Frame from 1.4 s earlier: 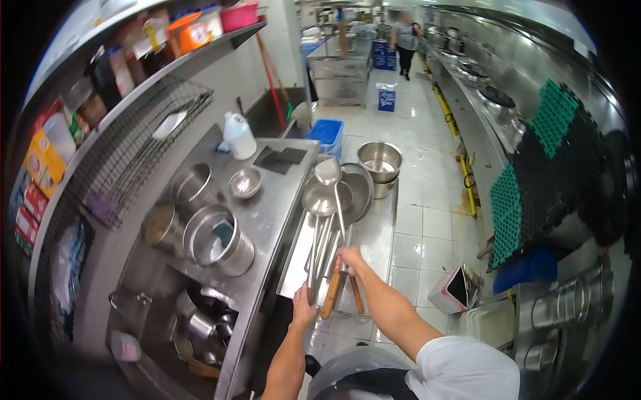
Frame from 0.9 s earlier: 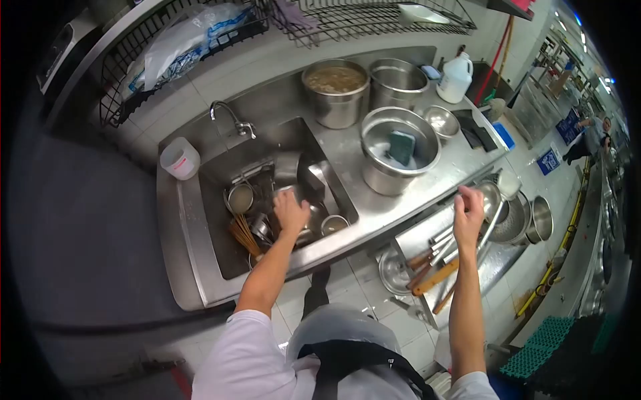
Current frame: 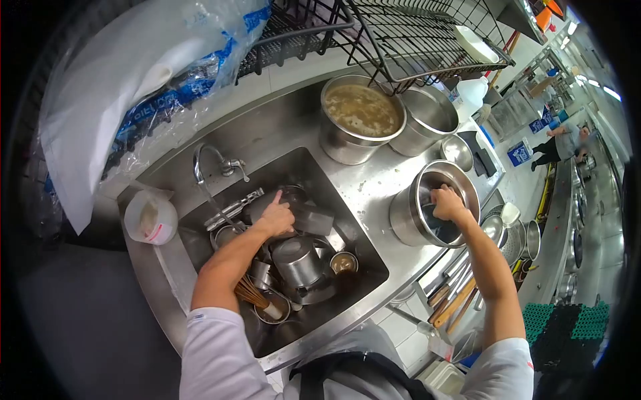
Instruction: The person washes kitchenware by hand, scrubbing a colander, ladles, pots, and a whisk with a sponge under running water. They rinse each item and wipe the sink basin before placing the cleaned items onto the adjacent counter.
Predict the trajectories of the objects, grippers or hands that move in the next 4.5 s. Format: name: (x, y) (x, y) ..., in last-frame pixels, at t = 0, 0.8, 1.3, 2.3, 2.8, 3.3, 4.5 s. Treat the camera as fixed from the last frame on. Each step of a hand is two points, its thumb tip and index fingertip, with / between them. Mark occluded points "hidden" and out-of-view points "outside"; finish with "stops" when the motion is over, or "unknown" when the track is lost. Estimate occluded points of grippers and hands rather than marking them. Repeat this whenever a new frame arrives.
steel pot with wire handle: (277, 208) (242, 226) (267, 234) (231, 231) (272, 236) (251, 230) (240, 224)
blue and green sponge: (434, 212) (427, 205) (452, 229) (449, 223) (467, 220) (344, 242) hidden
left hand: (290, 230)/(285, 225) (214, 216)/(219, 219) (248, 246)/(247, 244) (212, 206)/(212, 202) (266, 202)/(262, 199) (219, 223)/(214, 220) (206, 218)/(205, 215)
right hand: (439, 208)/(436, 200) (434, 214)/(428, 201) (457, 234)/(463, 223) (450, 232)/(457, 220) (455, 235)/(458, 215) (348, 248)/(348, 227) (255, 263)/(237, 254)

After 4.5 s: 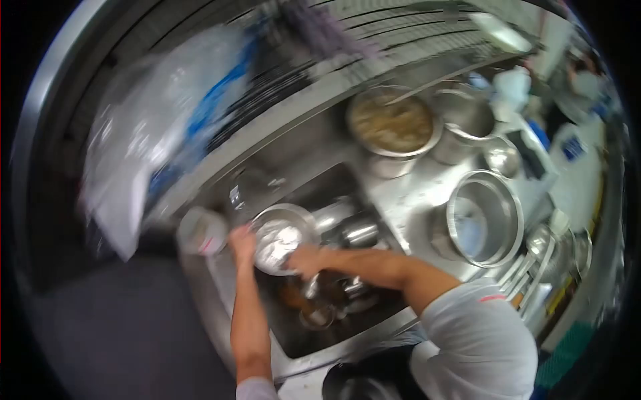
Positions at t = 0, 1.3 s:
left hand: (251, 233)/(250, 230) (260, 252)/(259, 254)
right hand: (295, 274)/(280, 265) (280, 268)/(271, 257)

